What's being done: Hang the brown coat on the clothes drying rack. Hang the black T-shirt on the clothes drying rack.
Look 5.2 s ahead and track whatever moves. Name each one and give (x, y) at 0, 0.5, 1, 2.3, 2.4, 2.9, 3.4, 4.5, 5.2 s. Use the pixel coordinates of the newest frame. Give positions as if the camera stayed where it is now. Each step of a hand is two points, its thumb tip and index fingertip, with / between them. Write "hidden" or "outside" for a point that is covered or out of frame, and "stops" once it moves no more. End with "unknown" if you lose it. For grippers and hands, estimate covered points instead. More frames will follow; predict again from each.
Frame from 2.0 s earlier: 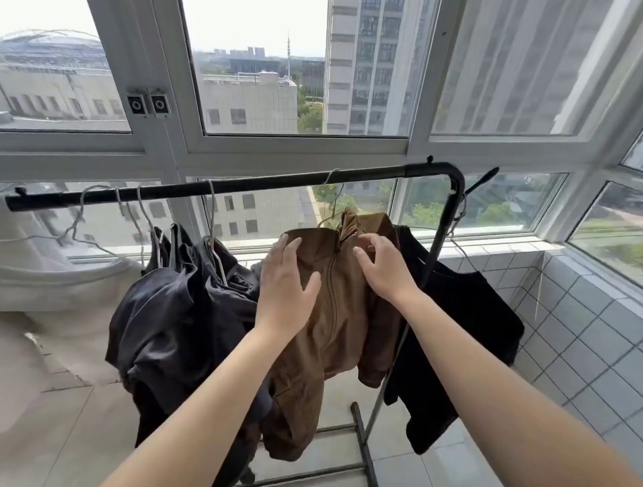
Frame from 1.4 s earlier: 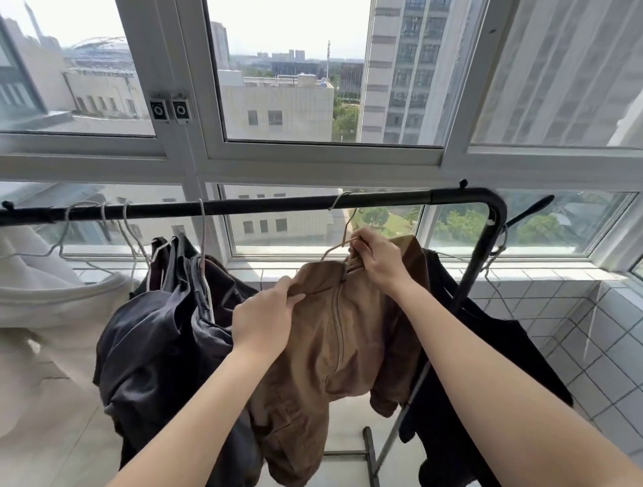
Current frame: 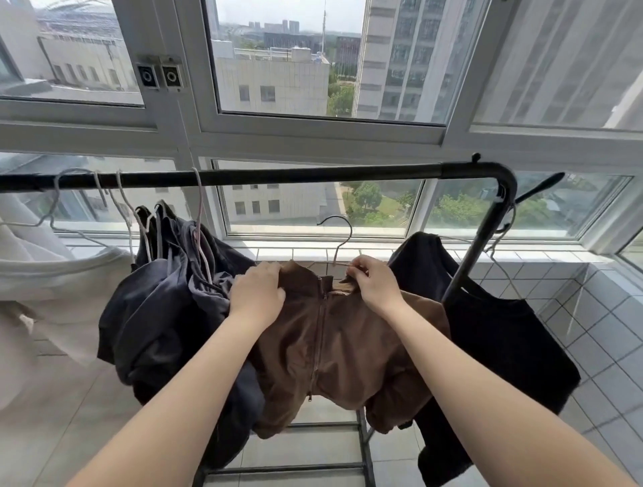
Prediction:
brown zip coat on hanger: (332, 346) (348, 385) (379, 394) (404, 351) (410, 354) (420, 352) (410, 368) stops
black crew-neck T-shirt on hanger: (502, 341) (502, 341) (502, 341) (502, 341) (502, 341) (502, 341) (502, 341) (539, 368) (584, 446)
left hand: (281, 284)/(277, 268) (299, 296)/(298, 276) (317, 300)/(315, 283) (342, 190)/(335, 161) (349, 199)/(345, 159) (396, 222)/(402, 172) (495, 251)/(500, 235) (500, 208)/(522, 167) (520, 274)/(520, 264)
right hand: (350, 269)/(346, 276) (368, 294)/(364, 300) (403, 287)/(397, 294) (420, 227)/(416, 237) (424, 229)/(420, 239) (459, 235)/(455, 234) (523, 268)/(517, 260) (542, 258)/(521, 264) (583, 304)/(559, 309)

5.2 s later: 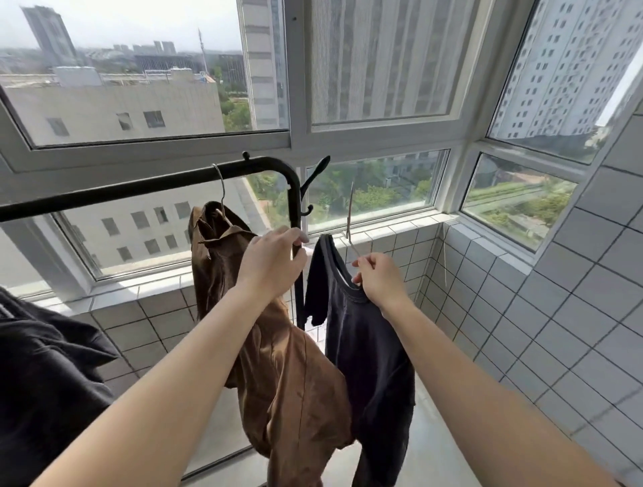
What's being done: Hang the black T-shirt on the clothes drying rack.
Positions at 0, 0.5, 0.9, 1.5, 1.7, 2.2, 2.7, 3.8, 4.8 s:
black crew-neck T-shirt on hanger: (370, 367) outside outside outside outside outside outside (181, 413) (163, 408)
left hand: (303, 246)/(307, 238) (265, 351)/(275, 341) outside outside outside outside/(84, 453) (115, 350)/(176, 383) (81, 259)/(78, 223) (110, 347)/(129, 339)
right hand: (363, 256)/(353, 266) (359, 372)/(350, 383) outside outside outside outside outside (159, 282)/(137, 295) (127, 264)/(105, 274)

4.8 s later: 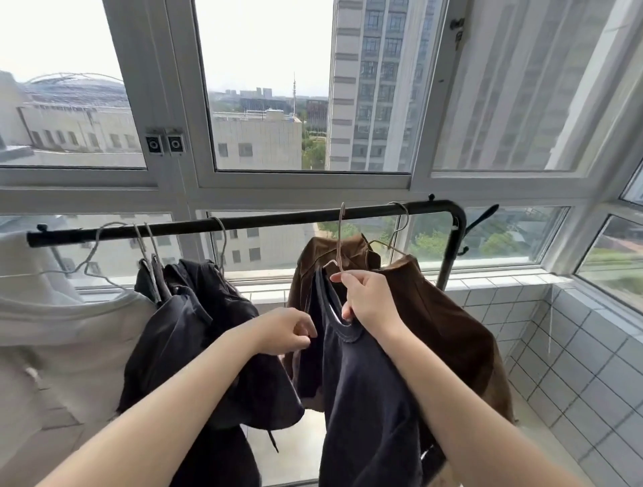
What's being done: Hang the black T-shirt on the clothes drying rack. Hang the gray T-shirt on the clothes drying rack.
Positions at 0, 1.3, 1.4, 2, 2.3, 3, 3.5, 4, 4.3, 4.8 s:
brown zip coat on hanger: (437, 331) (403, 367) (406, 370) (408, 392) (409, 357) stops
black crew-neck T-shirt on hanger: (367, 407) (329, 378) (329, 378) (329, 378) (328, 395) (338, 408) (359, 361) stops
gray T-shirt on hanger: (196, 336) (196, 336) (196, 336) (196, 336) (196, 336) (196, 336) (224, 363) (212, 366) (214, 392) (291, 410)
left hand: (310, 341)/(318, 338) (285, 251)/(280, 205) (289, 250)/(283, 206) (296, 256)/(290, 211) (290, 258)/(291, 211) (270, 278)/(280, 254) (188, 319)/(193, 304) (173, 334)/(163, 330) (211, 324)/(213, 329) (290, 349)/(293, 338)
right hand: (347, 274)/(330, 280) (396, 277)/(386, 274) (393, 276)/(383, 278) (372, 275)/(370, 261) (336, 311)/(330, 274) (311, 293)/(305, 270) (237, 326)/(248, 304) (243, 304)/(243, 311) (265, 297)/(264, 299) (314, 299)/(309, 294)

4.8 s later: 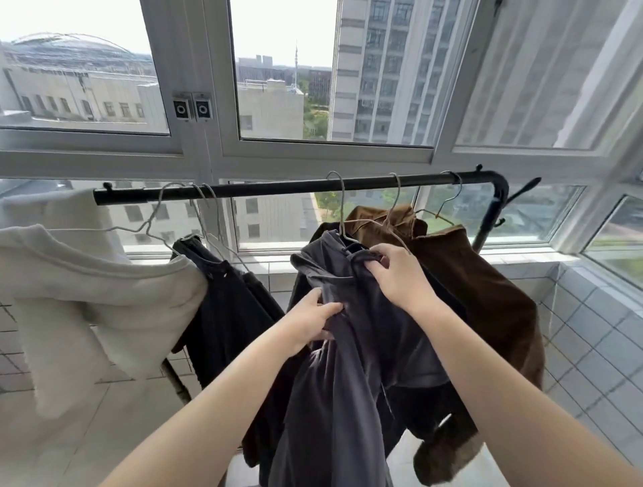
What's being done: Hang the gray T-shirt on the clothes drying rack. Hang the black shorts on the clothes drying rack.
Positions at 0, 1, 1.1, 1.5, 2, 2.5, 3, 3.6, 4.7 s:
gray T-shirt on hanger: (347, 356) (342, 331) (342, 329) (339, 338) (324, 317) stops
dark garment with gray trim on hanger: (256, 306) (256, 306) (256, 306) (256, 306) (256, 306) (256, 306) (220, 362) (228, 364) (275, 348)
black shorts on hanger: (223, 336) (223, 336) (223, 336) (223, 336) (223, 336) (96, 434) (62, 432) (60, 421) (195, 351)
left hand: (342, 305)/(342, 296) (286, 203)/(285, 172) (283, 205)/(285, 175) (283, 214)/(284, 176) (234, 259)/(235, 233) (173, 311)/(171, 302) (185, 317)/(186, 305) (179, 305)/(191, 285) (228, 291)/(232, 273)
right hand: (367, 259)/(360, 256) (347, 258)/(346, 255) (349, 261)/(348, 257) (346, 270)/(351, 261) (321, 252)/(319, 246) (236, 297)/(232, 291) (188, 297)/(205, 281) (253, 275)/(246, 274) (280, 264)/(279, 233)

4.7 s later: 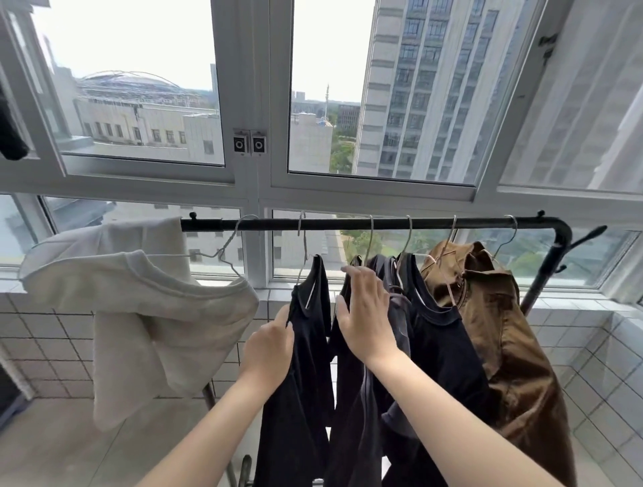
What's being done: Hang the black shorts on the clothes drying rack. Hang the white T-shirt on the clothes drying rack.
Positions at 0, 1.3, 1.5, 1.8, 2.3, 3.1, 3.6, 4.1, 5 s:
dark garment with gray trim on hanger: (357, 392) (345, 346) stops
black shorts on hanger: (299, 392) (217, 419) (225, 423) (226, 442) (288, 437) (301, 386) (307, 391) (288, 407) (288, 407)
white T-shirt on hanger: (141, 306) (141, 306) (141, 306) (141, 306) (141, 306) (141, 306) (141, 306) (141, 306) (156, 309)
left hand: (289, 323)/(292, 305) (202, 348)/(195, 357) (194, 354)/(198, 356) (198, 355)/(206, 356) (267, 306)/(278, 296) (256, 252)/(264, 215) (256, 257)/(261, 214) (208, 257)/(210, 227) (99, 241)/(95, 231)
right hand: (342, 300)/(343, 270) (279, 332)/(287, 348) (263, 353)/(274, 370) (255, 373)/(245, 393) (302, 339)/(284, 343) (318, 280)/(304, 276) (315, 293)/(304, 287) (268, 262)/(267, 248) (183, 257)/(169, 256)

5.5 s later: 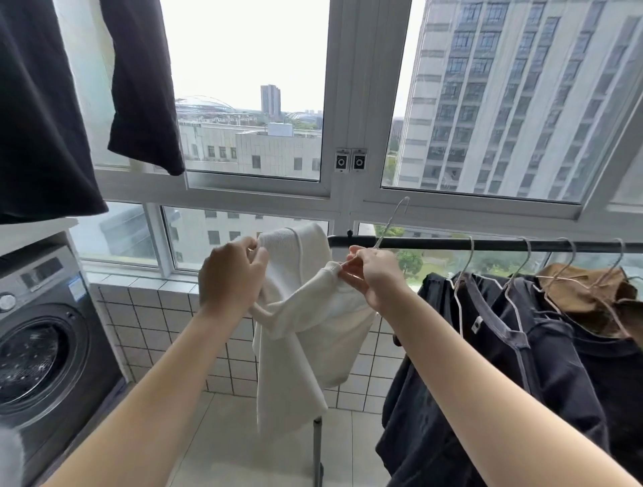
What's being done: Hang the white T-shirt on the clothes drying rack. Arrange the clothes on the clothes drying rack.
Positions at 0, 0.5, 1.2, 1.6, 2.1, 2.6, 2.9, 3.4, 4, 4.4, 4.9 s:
dark garment with gray trim on hanger: (494, 362) (494, 362) (494, 362) (494, 362) (494, 362) (494, 362) (494, 362) (494, 362) (494, 362) (494, 362) (494, 400)
black shorts on hanger: (417, 417) (417, 417) (417, 417) (417, 417) (417, 417) (417, 417) (417, 417) (417, 417) (414, 414) (424, 409) (452, 412)
white T-shirt on hanger: (306, 321) (335, 344) (399, 412) (398, 441) (391, 436) (376, 419) (374, 417) (383, 413) (376, 428) (379, 427) (400, 438)
left hand: (259, 244)/(259, 248) (298, 331)/(283, 358) (365, 393)/(373, 410) (368, 333)/(363, 345) (340, 256)/(332, 229) (332, 267)/(326, 230) (334, 272)/(326, 232) (401, 326)/(373, 281) (381, 341)/(376, 290) (381, 341)/(380, 290) (439, 333)/(427, 287)
right hand: (358, 251)/(349, 250) (384, 266)/(363, 265) (405, 286)/(388, 288) (417, 291)/(400, 292) (386, 286)/(375, 290) (377, 303)/(365, 301) (371, 312)/(365, 304) (449, 315)/(466, 294) (422, 323)/(413, 301) (440, 325)/(432, 302) (485, 301)/(482, 291)

